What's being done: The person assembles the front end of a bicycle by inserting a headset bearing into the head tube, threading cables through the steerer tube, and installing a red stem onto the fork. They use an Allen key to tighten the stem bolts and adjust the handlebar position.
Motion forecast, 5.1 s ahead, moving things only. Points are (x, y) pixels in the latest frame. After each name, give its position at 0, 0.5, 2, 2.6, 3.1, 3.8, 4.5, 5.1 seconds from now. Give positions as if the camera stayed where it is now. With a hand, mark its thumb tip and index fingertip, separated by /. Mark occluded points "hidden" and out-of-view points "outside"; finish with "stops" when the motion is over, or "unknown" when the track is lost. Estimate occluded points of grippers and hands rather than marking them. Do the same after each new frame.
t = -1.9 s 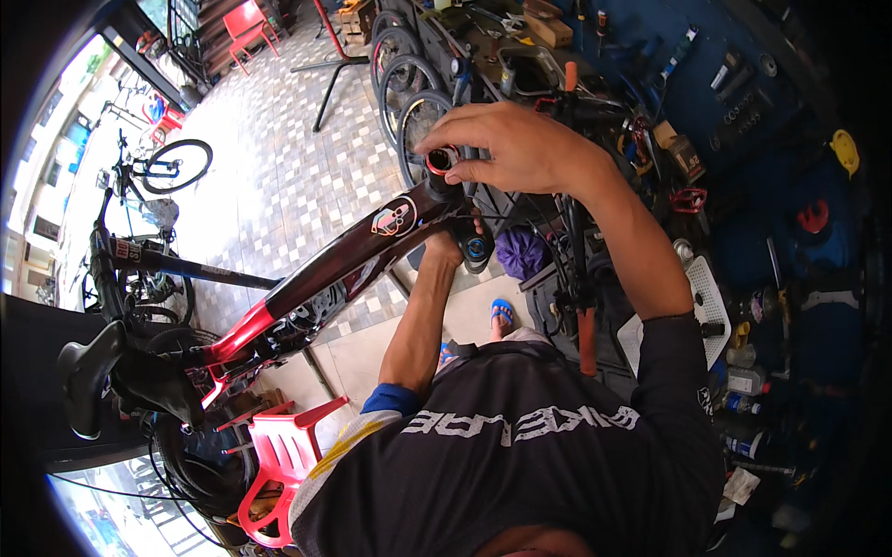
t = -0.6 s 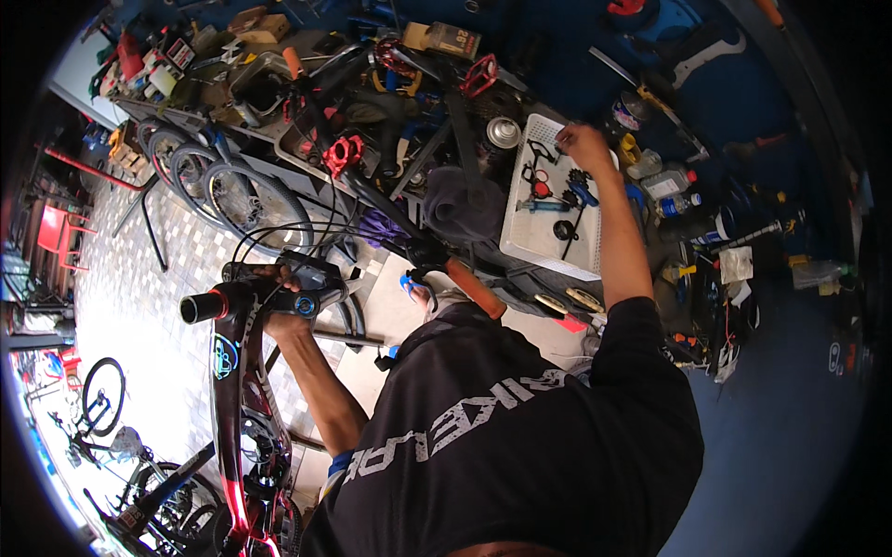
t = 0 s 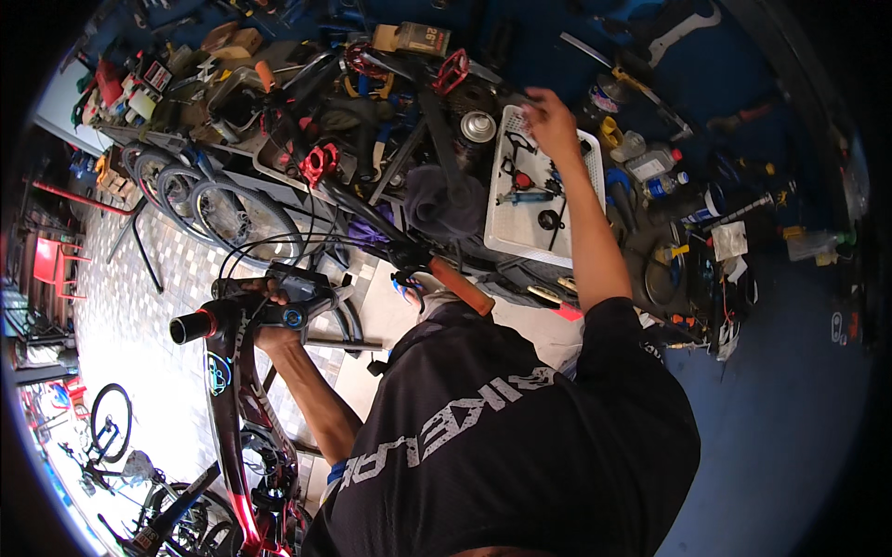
black handlebar with red stem: (321, 166) (321, 166) (321, 166) (319, 164) (323, 155) (193, 174) (149, 316) (160, 307)
black suspension fork: (295, 309) (286, 320) (298, 310) (299, 305) (299, 302) (308, 291) (307, 283) (309, 281)
left hand: (233, 306)/(249, 286) (228, 308)/(240, 283) (228, 307)/(237, 269) (239, 301)/(257, 281) (244, 293)/(261, 279) (247, 281)/(265, 267) stops
right hand: (523, 111)/(520, 100) (206, 312)/(203, 296) (243, 336)/(210, 283) (348, 194)/(362, 168) (349, 198)/(356, 179) (280, 202)/(231, 115) (232, 291)/(140, 263) (244, 301)/(166, 252)

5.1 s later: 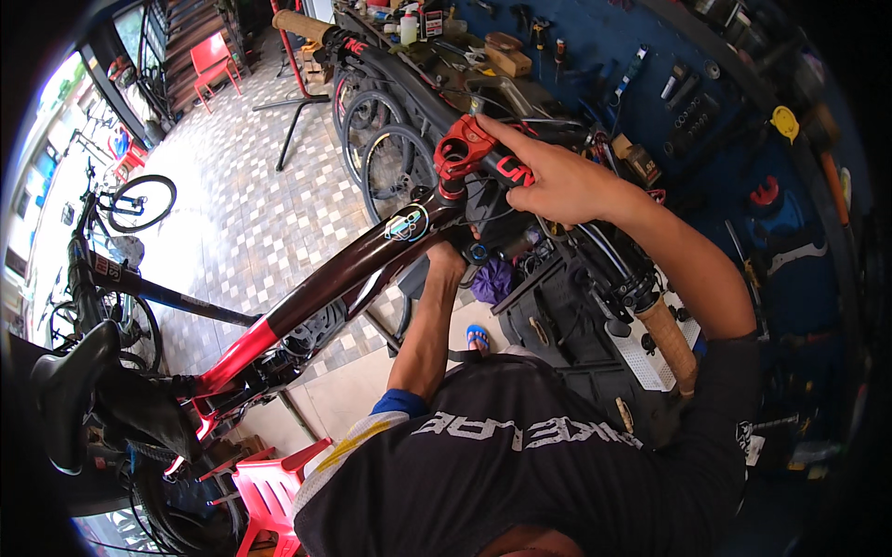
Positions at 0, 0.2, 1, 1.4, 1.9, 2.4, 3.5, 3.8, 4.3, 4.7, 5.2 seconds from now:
black handlebar with red stem: (471, 138) (472, 139) (467, 139) (466, 162) (464, 161) (476, 164) stops
black suspension fork: (475, 252) (472, 256) (463, 262) (481, 250) (469, 259) (441, 268) (474, 261) (486, 251) stops
three-way Allen wrench: hidden hidden hidden hidden hidden hidden (734, 214) (549, 379) (500, 222) stops
left hand: (427, 212)/(456, 210) (431, 212)/(457, 211) (440, 213)/(461, 220) (423, 217)/(453, 209) (432, 212)/(457, 214) (414, 214)/(434, 211) (429, 217)/(458, 215) (432, 215)/(461, 212) stops
right hand: (526, 198)/(490, 123) (525, 190)/(486, 115) (523, 191)/(485, 115) (507, 218)/(488, 144) (503, 215)/(481, 142) (735, 184)/(730, 168) (721, 232)/(724, 212) (570, 384)/(550, 349) (512, 246)/(515, 216) stops

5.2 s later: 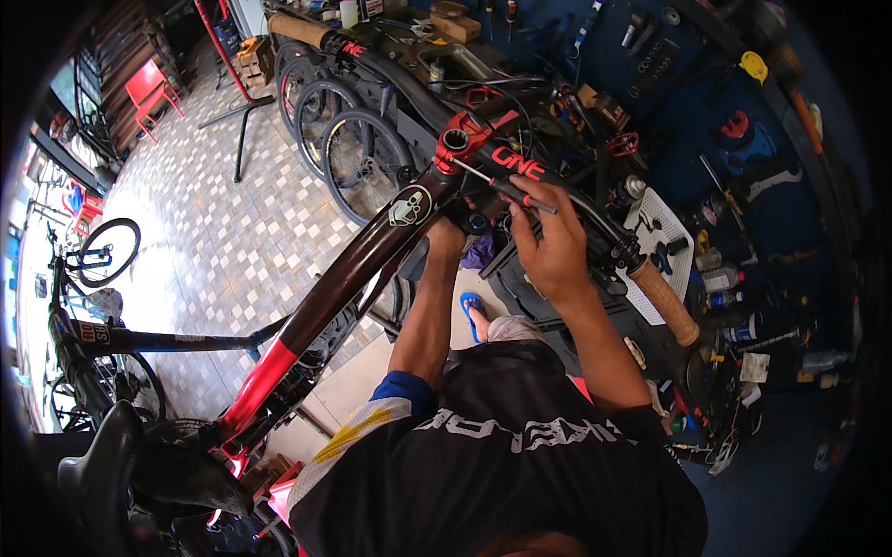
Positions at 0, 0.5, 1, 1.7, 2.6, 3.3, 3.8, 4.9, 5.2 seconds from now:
black suspension fork: (475, 221) (475, 221) (474, 222) (474, 222) (475, 221) (476, 221) (469, 229) (448, 237) (447, 234)
three-way Allen wrench: (506, 189) (504, 197) (497, 206) (501, 200) (503, 197) (501, 198) (495, 197) (486, 203) (493, 217)
left hand: (424, 187)/(449, 180) (420, 190)/(444, 179) (416, 185)/(441, 172) (413, 187)/(440, 174) (413, 190)/(441, 178) (413, 189)/(439, 177) (417, 187)/(438, 171) (419, 204)/(442, 195) (416, 201)/(437, 192)
right hand: (519, 210)/(517, 181) (506, 214)/(544, 161) (507, 229)/(519, 179) (505, 221)/(511, 171) (503, 212)/(510, 190) (505, 215)/(510, 188) (506, 220)/(506, 186) (500, 190)/(482, 218) (501, 225)/(495, 231)

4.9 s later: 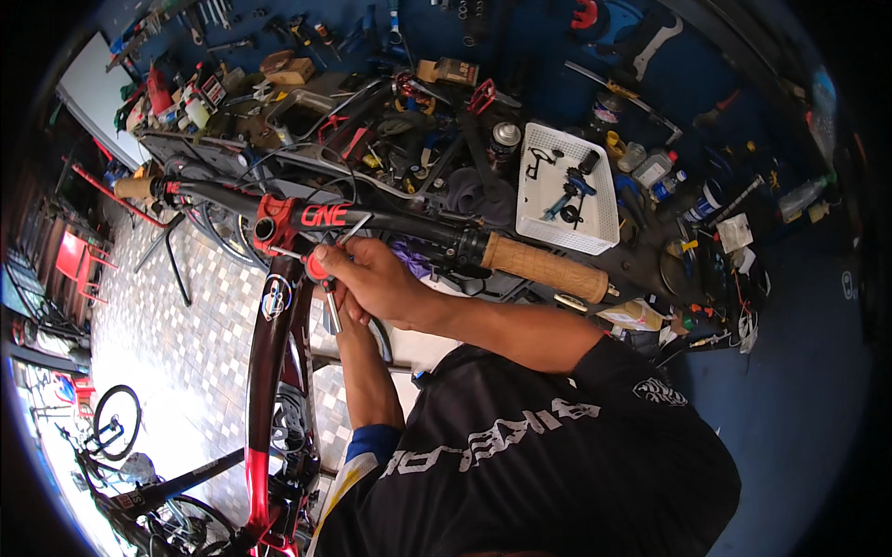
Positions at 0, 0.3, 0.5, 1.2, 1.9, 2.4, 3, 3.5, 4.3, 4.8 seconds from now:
black suspension fork: (339, 290) (336, 288) (348, 274) stops
three-way Allen wrench: (319, 265) (334, 271) (403, 345) (582, 172) hidden hidden hidden hidden hidden hidden
dark grey rag: (474, 195) (474, 195) (474, 195) (474, 195) (477, 205) (479, 205) (394, 133) (392, 149) stops
long flat black bar: (475, 150) (475, 150) (475, 150) (475, 150) (475, 150) (469, 133) (477, 141) (476, 143) (463, 143) hidden
left hand: (312, 267)/(328, 247) (309, 265)/(324, 246) (297, 273)/(309, 254) (464, 232)/(440, 214) (455, 202)/(441, 202) (463, 197)/(445, 194) (420, 141)/(406, 133) (484, 196)/(469, 193) (454, 349)/(455, 353) (353, 401)/(352, 364)
right hand: (321, 248)/(327, 276) (340, 277)/(348, 279) (408, 345)/(411, 334) (579, 183)/(576, 175) (529, 176)/(520, 160) (470, 181)/(468, 144) (470, 143)/(478, 128) (467, 128)/(472, 119) (460, 188)/(453, 168) (446, 166)/(425, 138)

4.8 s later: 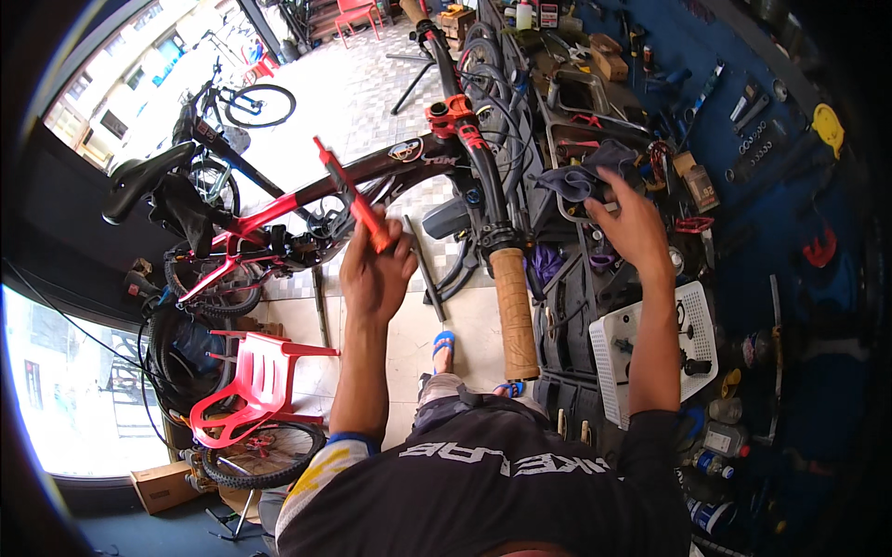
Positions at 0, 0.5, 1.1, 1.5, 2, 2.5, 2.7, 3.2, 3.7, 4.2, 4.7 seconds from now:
red cylindrical steerer insert tool: (351, 195) (341, 99) (354, 49) (395, 31) (429, 43) (430, 73) (434, 83) (439, 97) stops
thin black spacer ring: hidden hidden hidden hidden hidden hidden hidden hidden (451, 72) (463, 76) (597, 90)
left hand: (356, 227)/(382, 213) (378, 111)/(408, 101) (394, 64)/(422, 73) (440, 63)/(419, 37) (456, 73)/(452, 56) (451, 104)/(456, 84) (452, 114)/(457, 94) (449, 125)/(449, 104) (454, 123)/(443, 103) (446, 126)/(446, 101) (442, 121)/(443, 101)
right hand: (593, 211)/(606, 180) (410, 149)/(394, 98) (393, 48)/(417, 29) (398, 1)/(451, 0) (413, 21)/(450, 12) (447, 84)/(447, 63) (454, 95)/(451, 74) (440, 116)/(479, 103) (449, 76)/(451, 74) (464, 77)/(455, 76) (615, 105)/(611, 90)

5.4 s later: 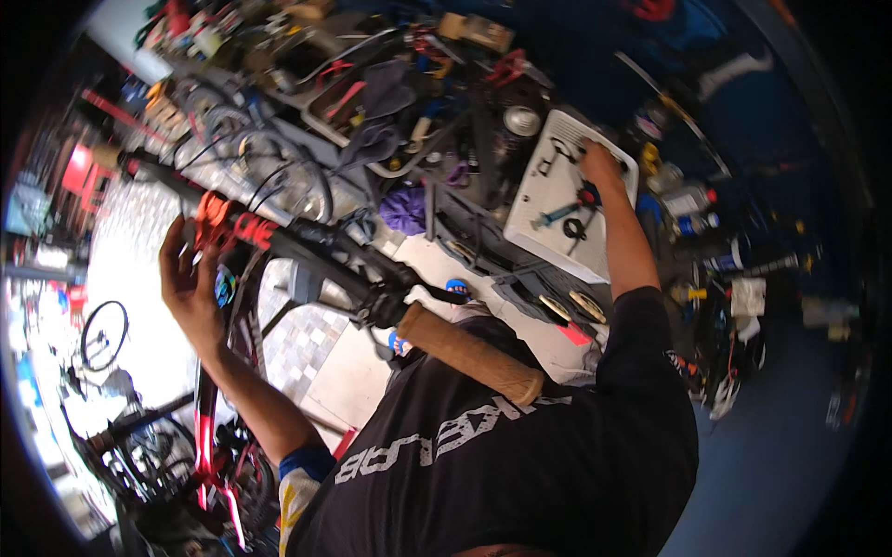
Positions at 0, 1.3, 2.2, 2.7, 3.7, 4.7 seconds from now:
red cylindrical steerer insert tool: (198, 230) (191, 237) (191, 237) (191, 237) (191, 237) (176, 225)
black cylindrical end plug: (585, 146) (302, 294) (311, 245) (295, 260) hidden hidden
thin black spacer ring: hidden (252, 258) (297, 198) (302, 195) hidden hidden
left hand: (205, 246)/(182, 222) (298, 295)/(302, 294) (287, 243)/(290, 232) (265, 246)/(271, 236) (278, 243)/(283, 233) (269, 256)/(280, 242)
right hand: (588, 155)/(585, 142) (269, 271)/(243, 245) (310, 214)/(295, 191) (319, 198)/(310, 177) (250, 217)/(225, 184) (188, 227)/(171, 209)

